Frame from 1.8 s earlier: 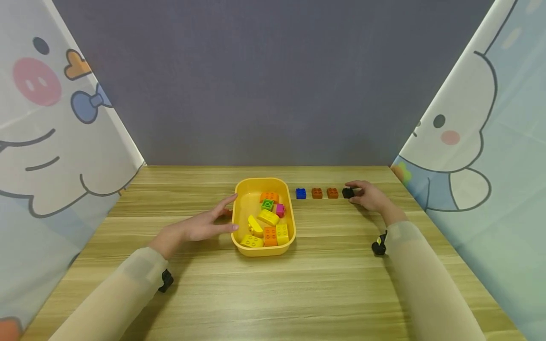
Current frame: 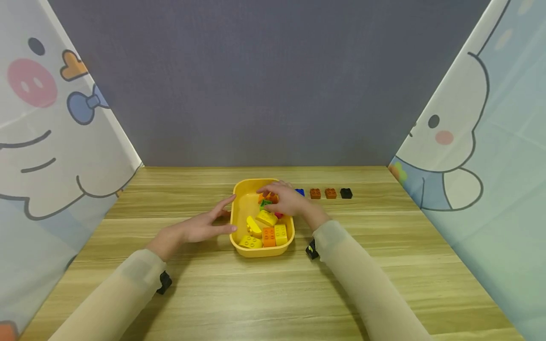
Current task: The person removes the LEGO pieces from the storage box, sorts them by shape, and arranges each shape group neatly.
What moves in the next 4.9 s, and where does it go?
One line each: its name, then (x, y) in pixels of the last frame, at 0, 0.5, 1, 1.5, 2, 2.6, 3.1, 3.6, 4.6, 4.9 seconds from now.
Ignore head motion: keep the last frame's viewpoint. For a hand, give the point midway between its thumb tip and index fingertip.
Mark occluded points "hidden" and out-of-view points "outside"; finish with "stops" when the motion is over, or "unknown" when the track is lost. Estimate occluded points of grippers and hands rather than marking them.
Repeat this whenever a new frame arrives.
lime green square brick: (264, 205) (264, 205) (262, 205) (263, 206) (262, 207) (260, 209) (262, 209) (262, 200) (317, 183) (336, 181)
right hand: (258, 202) (258, 210) (255, 210) (254, 212) (257, 212) (258, 212) (259, 211) (258, 204) (317, 186) (337, 183)

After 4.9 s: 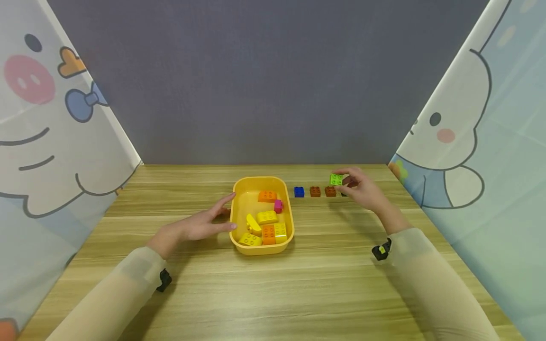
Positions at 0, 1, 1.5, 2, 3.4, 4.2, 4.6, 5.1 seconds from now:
lime green square brick: (336, 179) (365, 184) (362, 191) (362, 191) hidden (363, 192) stops
right hand: (337, 181) (368, 184) (366, 191) (367, 190) (342, 182) (281, 200) (271, 205) (271, 210)

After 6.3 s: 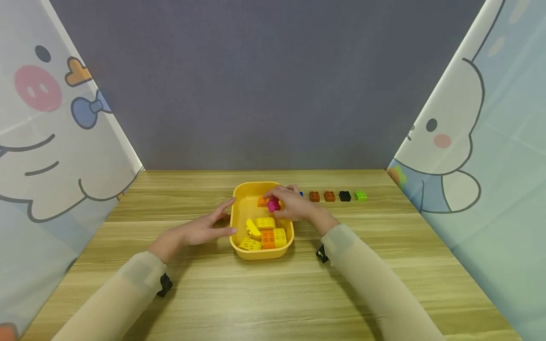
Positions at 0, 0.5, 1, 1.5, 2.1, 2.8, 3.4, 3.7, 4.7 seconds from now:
magenta square brick: (273, 206) (272, 206) (270, 207) (287, 199) (327, 197) (357, 190) (371, 187) (375, 188) (376, 195)
right hand: (266, 209) (265, 211) (265, 212) (282, 203) (325, 200) (359, 190) (376, 186) (381, 186) (384, 194)

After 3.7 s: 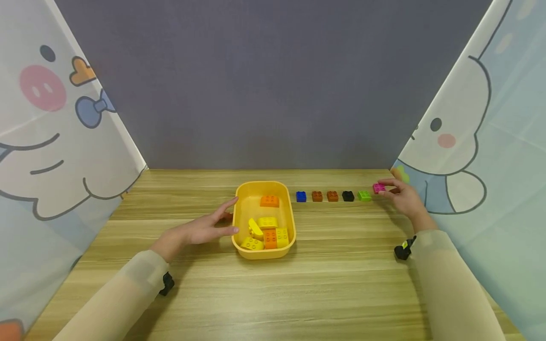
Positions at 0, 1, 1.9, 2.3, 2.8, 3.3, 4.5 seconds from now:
right hand: (384, 187) (387, 194) (390, 193) (394, 187) (382, 180) (351, 186) (253, 216)

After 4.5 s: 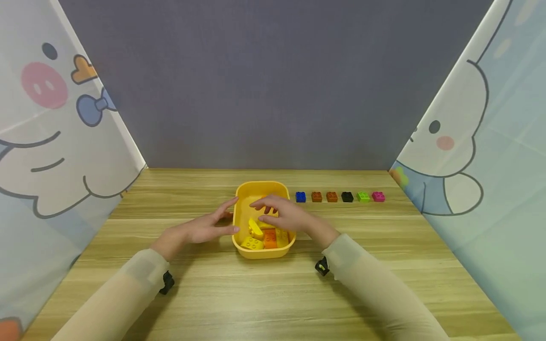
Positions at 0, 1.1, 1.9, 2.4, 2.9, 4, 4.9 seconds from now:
yellow rectangular brick: (255, 228) (255, 230) (254, 226) (255, 222) (254, 213) (303, 198) (304, 214)
right hand: (253, 216) (248, 235) (252, 232) (249, 225) (251, 218) (303, 200) (303, 214)

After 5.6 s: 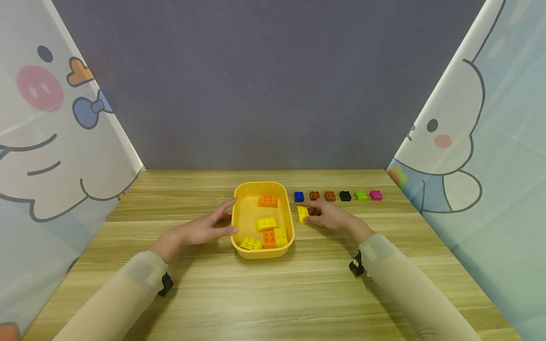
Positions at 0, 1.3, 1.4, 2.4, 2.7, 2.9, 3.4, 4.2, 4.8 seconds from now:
orange rectangular brick: (269, 240) (269, 240) (269, 240) (266, 236) (266, 230) (264, 230) (260, 230) (260, 228) (256, 223)
right hand: (302, 214) (284, 210) (279, 211) (253, 236) (253, 236) (255, 237) (254, 234) (255, 231) (251, 227)

